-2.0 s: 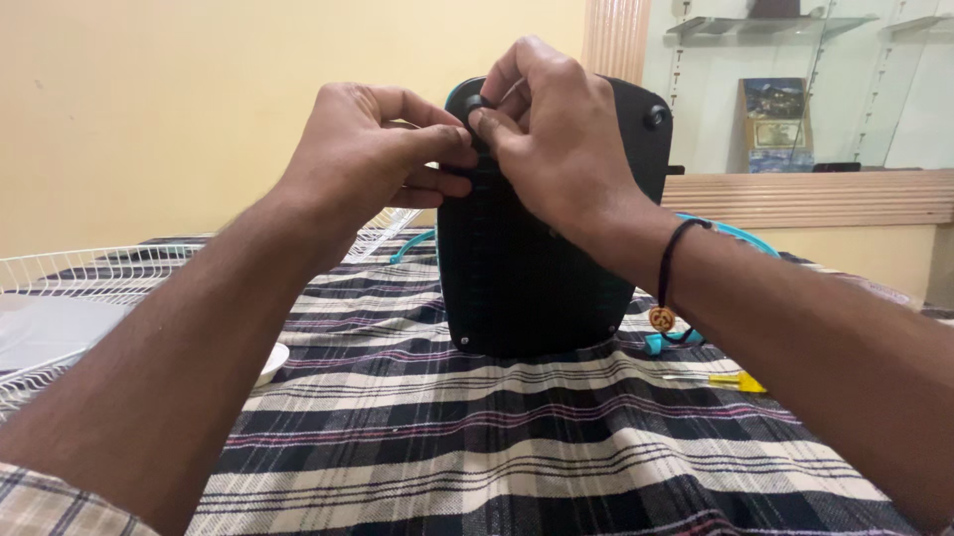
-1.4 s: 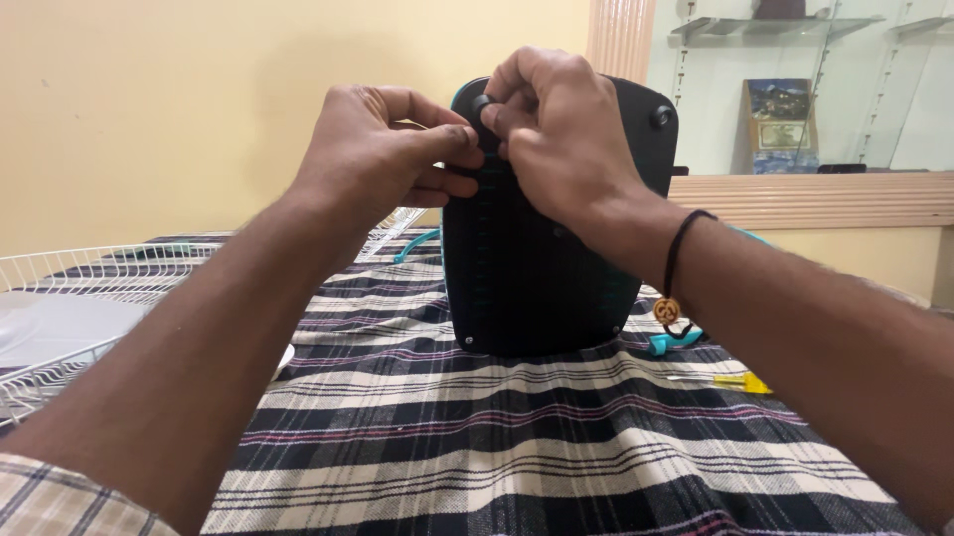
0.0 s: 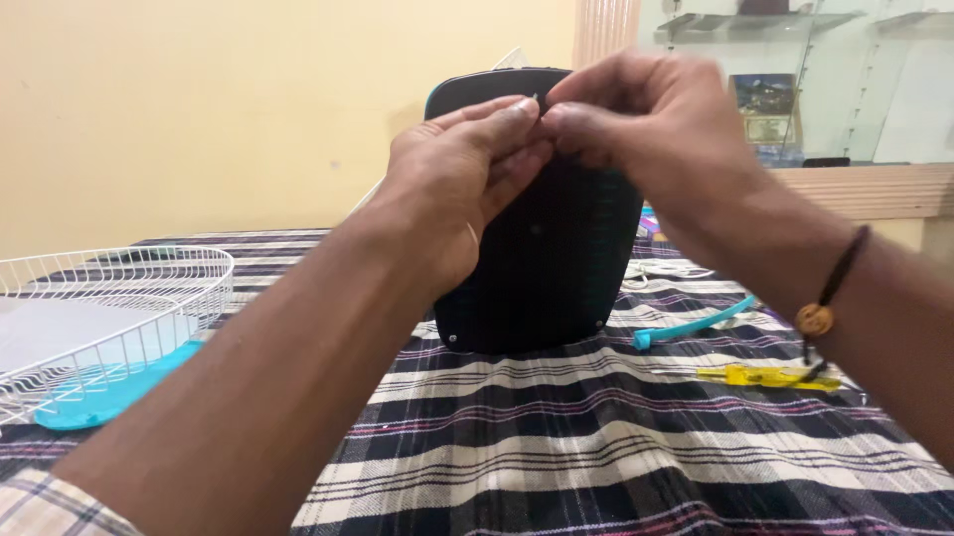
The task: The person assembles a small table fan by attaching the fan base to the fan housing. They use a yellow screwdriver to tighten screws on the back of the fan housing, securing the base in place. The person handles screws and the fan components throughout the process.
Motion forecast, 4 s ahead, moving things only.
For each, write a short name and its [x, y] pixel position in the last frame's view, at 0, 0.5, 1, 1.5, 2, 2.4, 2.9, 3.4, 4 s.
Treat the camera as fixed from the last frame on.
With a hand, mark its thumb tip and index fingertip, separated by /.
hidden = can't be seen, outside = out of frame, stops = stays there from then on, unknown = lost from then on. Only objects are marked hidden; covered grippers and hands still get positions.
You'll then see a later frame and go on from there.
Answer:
black rubber foot: [546, 109] [552, 101] [521, 89] [536, 98] [539, 102] [539, 94] [534, 101] [622, 70] [731, 186]
small silver screw: [535, 100] [538, 98] [514, 93] [527, 97] hidden hidden hidden [524, 94] [612, 138]
left hand: [525, 106]/[537, 106] [528, 104]/[539, 104] [523, 114]/[494, 80] [524, 97]/[518, 59] [530, 114]/[517, 105] [530, 103]/[524, 109] [527, 106]/[510, 85] [517, 97]/[504, 70] [605, 146]/[608, 152]
right hand: [559, 121]/[557, 106] [569, 92]/[560, 84] [541, 105]/[528, 111] [550, 102]/[540, 108] [561, 102]/[550, 108] [563, 89]/[552, 98] [553, 102]/[548, 104] [650, 62]/[631, 74] [754, 171]/[719, 193]

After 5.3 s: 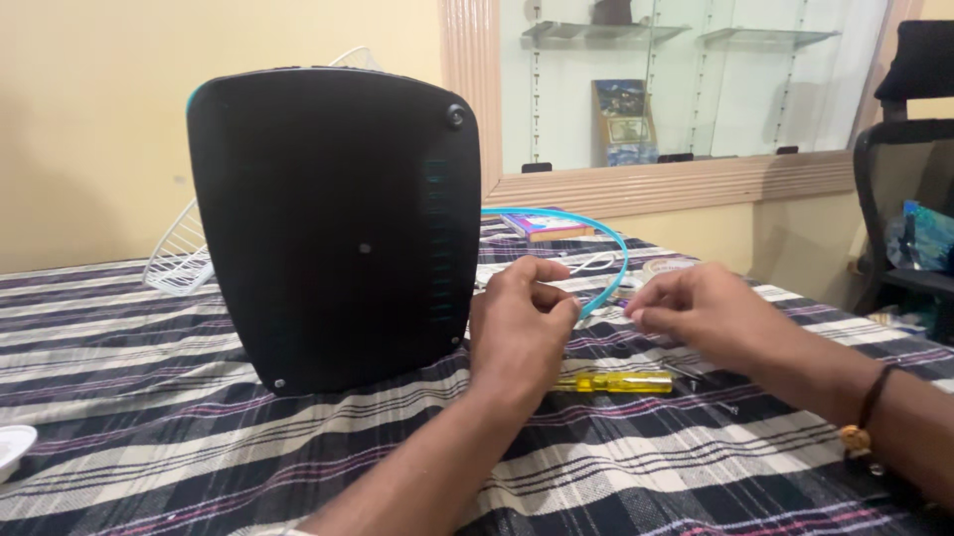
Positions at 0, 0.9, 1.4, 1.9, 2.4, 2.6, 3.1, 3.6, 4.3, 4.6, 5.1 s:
table fan body with black base: [346, 229] [346, 229] [346, 229] [346, 229] [346, 229] [346, 229] [346, 229] [346, 229] [317, 241] stops
yellow screwdriver: [608, 383] [608, 383] [608, 383] [608, 383] [613, 369] [581, 365] [532, 299] [548, 236] [477, 125] [460, 168] [460, 159]
left hand: [574, 302]/[562, 274] [586, 348]/[595, 305] [586, 335]/[589, 295] [540, 161]/[537, 135] [369, 276]/[373, 272] [366, 290]/[369, 279] [375, 268]/[367, 248] [448, 109]/outside [414, 130]/[368, 106] [415, 139]/[373, 85] [402, 127]/[389, 76]
right hand: [629, 318]/[626, 320] [634, 305]/[633, 316] [624, 302]/[622, 313] [609, 301]/[608, 313] [588, 382]/[590, 356] [579, 377]/[593, 374] [537, 290]/[550, 314] [529, 273]/[533, 237] [467, 147]/[462, 110] [454, 185]/[458, 153] [455, 168]/[439, 146]

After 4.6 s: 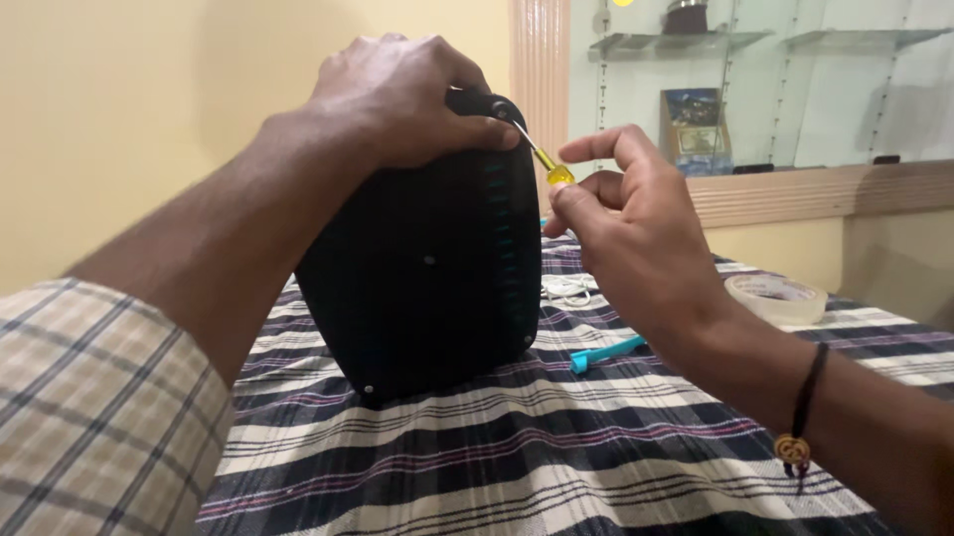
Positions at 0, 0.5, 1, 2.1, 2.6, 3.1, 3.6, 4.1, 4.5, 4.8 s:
yellow screwdriver: [558, 174] [558, 167] [555, 164] [567, 150] [579, 124] [590, 153] [567, 141] [574, 139] [570, 140] [566, 144]
left hand: [513, 146]/[471, 96] [502, 136]/[489, 87] [500, 137]/[487, 94] [499, 136]/[484, 94] [496, 136]/[481, 97] [496, 132]/[481, 90] [496, 136]/[486, 75] [484, 130]/[480, 89] stops
right hand: [560, 190]/[561, 159] [565, 173]/[545, 153] [568, 169]/[543, 156] [565, 156]/[550, 130] [583, 136]/[558, 110] [609, 137]/[575, 153] [586, 154]/[588, 136] [593, 129]/[583, 137] [585, 130]/[575, 140] [586, 130]/[578, 145]

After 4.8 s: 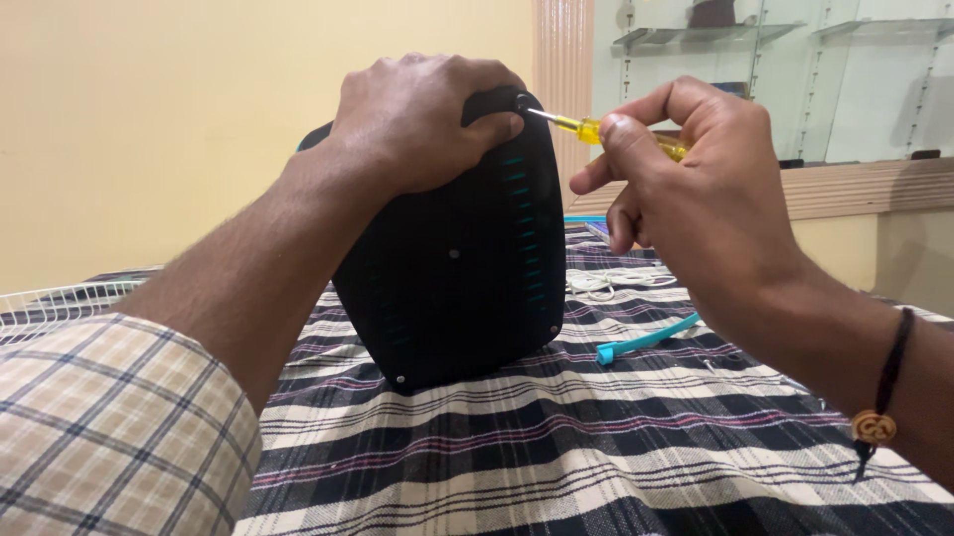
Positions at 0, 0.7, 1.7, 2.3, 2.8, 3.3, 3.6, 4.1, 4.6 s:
yellow screwdriver: [595, 132] [597, 91] [623, 36] [605, 111] [607, 112] [619, 89] [614, 95] [635, 78] [618, 108]
left hand: [512, 125]/[505, 82] [512, 136]/[505, 85] [520, 146]/[497, 97] [524, 131]/[495, 96] [523, 126]/[490, 94] stops
right hand: [614, 119]/[604, 135] [585, 102]/[588, 97] [658, 36]/[635, 34] [630, 93]/[607, 101] [626, 95]/[611, 105] [607, 110]/[609, 85] [619, 116]/[606, 94] [649, 57]/[630, 74] [626, 88]/[608, 115]

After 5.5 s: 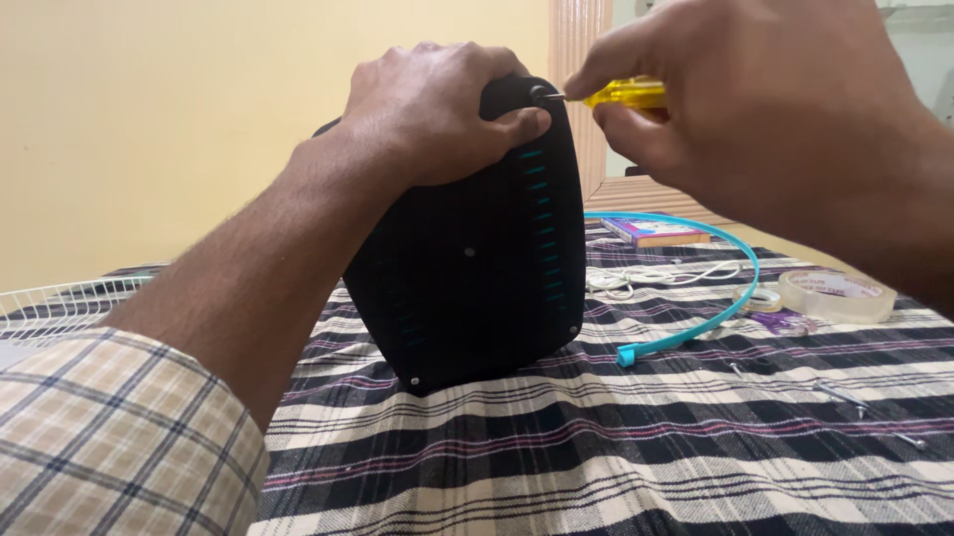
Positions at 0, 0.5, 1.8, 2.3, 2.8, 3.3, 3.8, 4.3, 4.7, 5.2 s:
yellow screwdriver: [617, 95] [645, 59] [632, 102] [640, 78] [650, 66] [642, 78] [635, 81] [622, 85] [650, 41] [632, 88]
left hand: [538, 125]/[503, 84] [534, 120]/[502, 85] [536, 125]/[502, 89] [539, 126]/[505, 90] [538, 128]/[504, 89] [538, 127]/[506, 94] [537, 126]/[502, 90] [538, 130]/[504, 94] [534, 119]/[523, 65] [538, 118]/[524, 86]
right hand: [610, 119]/[603, 84] [676, 45]/[663, 51] [637, 83]/[624, 117] [601, 94]/[633, 64] [607, 99]/[621, 74] [671, 53]/[653, 81] [646, 55]/[644, 79] [601, 109]/[613, 77] [671, 29]/[666, 44] [652, 63]/[640, 93]

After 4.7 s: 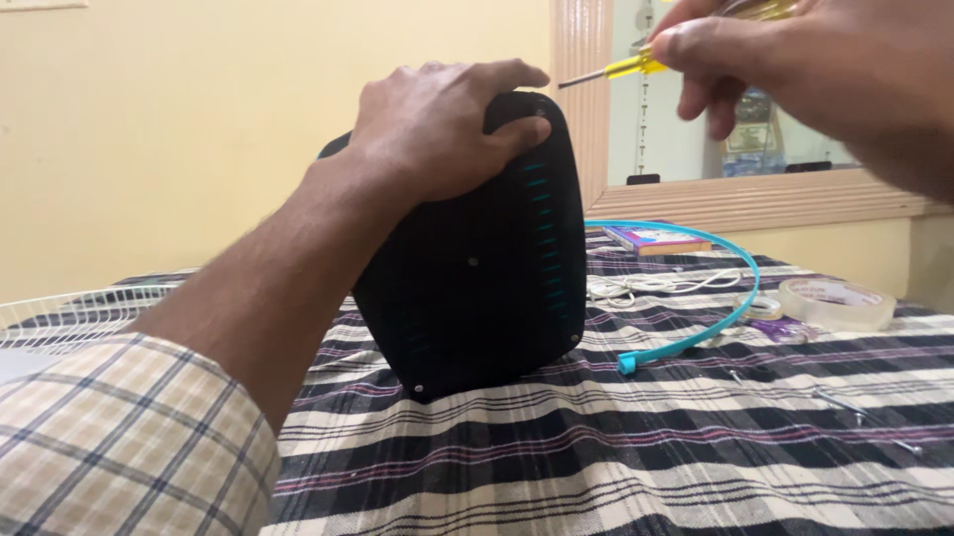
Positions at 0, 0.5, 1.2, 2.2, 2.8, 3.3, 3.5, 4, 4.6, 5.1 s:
yellow screwdriver: [651, 58] [635, 103] [637, 87] [677, 36] [684, 231] [715, 378] [721, 375] stops
black rubber foot: [540, 109] [540, 109] [540, 109] [540, 109] [540, 109] [540, 109] [540, 109] [540, 109] [557, 125] [585, 134]
left hand: [539, 130]/[528, 78] [543, 130]/[529, 98] [540, 137]/[524, 95] [534, 146]/[521, 92] [542, 158]/[515, 85] [544, 154]/[512, 84] [539, 153]/[507, 85] [540, 161]/[510, 81] [537, 168]/[512, 79] [536, 170]/[509, 80]
right hand: [673, 44]/[668, 58] [654, 76]/[643, 105] [607, 102]/[622, 75] [677, 70]/[680, 102] [693, 249]/[702, 249] [718, 392]/[721, 383] [698, 371]/[701, 353] [580, 112]/[577, 79] [552, 135]/[561, 123] [580, 146]/[586, 128]

